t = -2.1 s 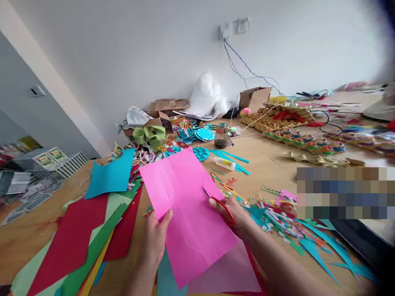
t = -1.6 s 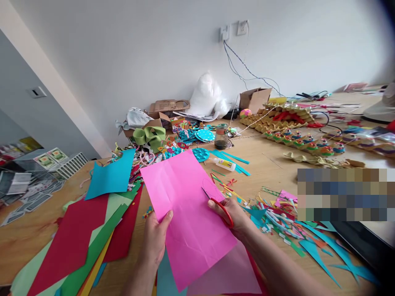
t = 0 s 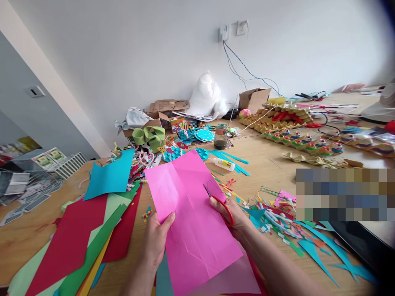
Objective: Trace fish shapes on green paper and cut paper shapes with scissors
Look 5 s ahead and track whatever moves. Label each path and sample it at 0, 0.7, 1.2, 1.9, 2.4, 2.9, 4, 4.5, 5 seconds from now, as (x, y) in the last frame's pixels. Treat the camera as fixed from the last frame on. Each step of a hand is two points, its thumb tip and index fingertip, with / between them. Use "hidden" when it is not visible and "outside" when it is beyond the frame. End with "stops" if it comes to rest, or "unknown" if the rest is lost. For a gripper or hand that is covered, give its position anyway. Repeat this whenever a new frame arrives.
large bright pink paper sheet: (191, 220) (191, 220) (191, 220) (171, 216) (175, 204) (183, 187) (158, 180) (163, 180) (162, 180)
red-handled scissors: (220, 206) (220, 206) (220, 207) (240, 196) (236, 198) (223, 211) (212, 227) stops
left hand: (177, 211)/(174, 202) (177, 211)/(175, 203) (178, 211)/(175, 202) (155, 208)/(155, 197) unknown
right hand: (209, 199)/(205, 192) (208, 201)/(205, 195) (208, 201)/(205, 194) (236, 191)/(231, 204) (220, 191)/(226, 196) (208, 203)/(219, 205) (193, 225)/(203, 231) (195, 223)/(203, 230) (193, 224)/(208, 225)

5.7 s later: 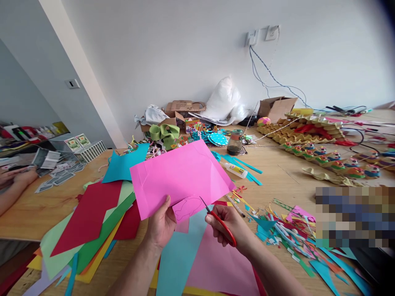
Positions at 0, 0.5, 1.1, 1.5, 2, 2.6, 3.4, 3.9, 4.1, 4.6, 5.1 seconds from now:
large bright pink paper sheet: (180, 178) (180, 176) (182, 178) (183, 177) (184, 179) (180, 176) (174, 176) (163, 172) (154, 171) (141, 173) (135, 175)
red-handled scissors: (220, 224) (221, 223) (220, 223) (220, 223) (219, 223) (213, 224) (218, 252) (218, 270) (217, 264) (214, 251) (214, 251)
small pink paper piece with fish outline: hidden hidden hidden hidden hidden (186, 208) (184, 234) (184, 234) (181, 240) (193, 207) (203, 181)
left hand: (171, 194)/(170, 184) (171, 195)/(170, 185) (173, 196)/(172, 187) (174, 196)/(173, 187) (175, 197)/(175, 187) (171, 195)/(176, 188) (166, 194)/(173, 188) (160, 191)/(167, 185) (153, 189)/(163, 184) (145, 189)/(154, 181) (142, 188)/(152, 181)
right hand: (202, 219)/(216, 225) (203, 218)/(213, 225) (202, 218)/(215, 225) (201, 218)/(214, 226) (201, 219)/(214, 224) (198, 224)/(207, 221) (212, 255)/(214, 247) (213, 254)/(213, 253) (188, 245)/(182, 240) (181, 243)/(186, 246) (206, 181)/(210, 173)

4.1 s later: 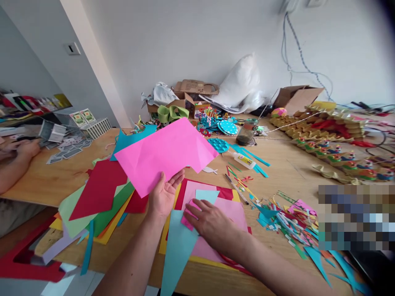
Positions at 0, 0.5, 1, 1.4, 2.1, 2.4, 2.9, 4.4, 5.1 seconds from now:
large bright pink paper sheet: (165, 154) (152, 155) (146, 157) (145, 157) (145, 154) (154, 153) (150, 153) (196, 151) (205, 209)
red-handled scissors: (219, 240) (217, 230) stops
small pink paper piece with fish outline: (188, 219) (201, 192) (213, 168) (220, 163) (188, 162) (189, 162) (190, 163) hidden (182, 165)
left hand: (165, 172)/(173, 167) (156, 171)/(164, 163) (153, 169)/(162, 164) (150, 169)/(159, 165) (147, 169)/(158, 165) (154, 169)/(164, 166) (150, 171)/(160, 164) (157, 168)/(160, 162) (189, 197)/(193, 191)
right hand: (195, 223)/(189, 219) (189, 221)/(193, 224) (217, 168)/(220, 161) (225, 165)/(228, 156) (191, 161)/(193, 154) (207, 150)/(201, 158) (196, 166)/(190, 159) (231, 157)/(226, 159) (237, 169)/(243, 175)

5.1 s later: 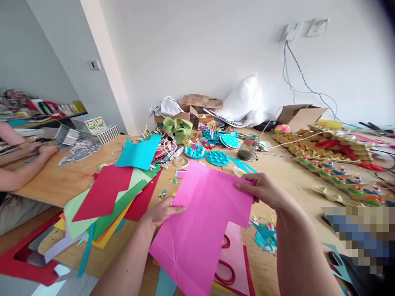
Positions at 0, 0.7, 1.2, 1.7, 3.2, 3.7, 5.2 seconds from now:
large bright pink paper sheet: (201, 222) (208, 216) (221, 208) (193, 203) (152, 233) (140, 225) (185, 237)
red-handled scissors: (225, 263) (225, 263) (225, 263) (225, 263) (253, 225) (222, 239) outside
left hand: (186, 209)/(190, 203) (187, 206)/(191, 205) (190, 202)/(192, 202) (168, 204)/(171, 199) (135, 229)/(140, 222) (124, 230)/(124, 224) (176, 241)/(183, 229)
right hand: (234, 185)/(240, 192) (240, 173)/(243, 181) (253, 166)/(256, 171) unknown

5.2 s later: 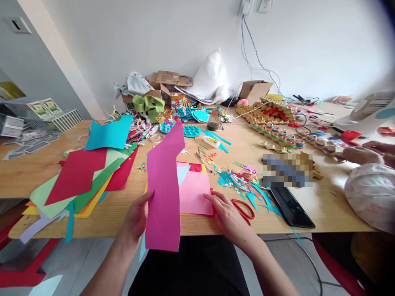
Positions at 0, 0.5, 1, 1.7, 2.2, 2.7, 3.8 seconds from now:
large bright pink paper sheet: (164, 189) (175, 198) (177, 199) (176, 198) (176, 198) (176, 199) (174, 208)
red-handled scissors: (243, 209) (237, 219) (232, 211) (236, 209) (239, 205) (245, 212) (245, 212)
left hand: (156, 191)/(162, 185) (158, 193)/(161, 187) (158, 194)/(160, 186) (158, 194)/(160, 186) (158, 195)/(160, 187) (158, 195)/(160, 188) (153, 212)/(140, 226)
right hand: (221, 212)/(203, 200) (225, 193)/(212, 184) (232, 200)/(220, 196) (238, 218)/(228, 208) (241, 215)/(235, 204) (253, 221)/(242, 220) (208, 195)/(205, 197)

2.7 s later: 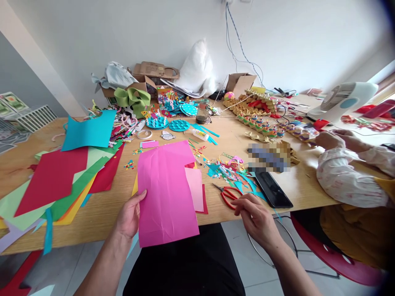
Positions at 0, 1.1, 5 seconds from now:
large bright pink paper sheet: (166, 194) (164, 203) (206, 170)
light blue tapered paper sheet: (133, 244) hidden (133, 197)
left hand: (147, 192)/(149, 185) (142, 210)/(129, 226) (153, 201)/(164, 195)
right hand: (240, 207)/(230, 207) (197, 187)/(195, 189) (232, 177)/(231, 177)

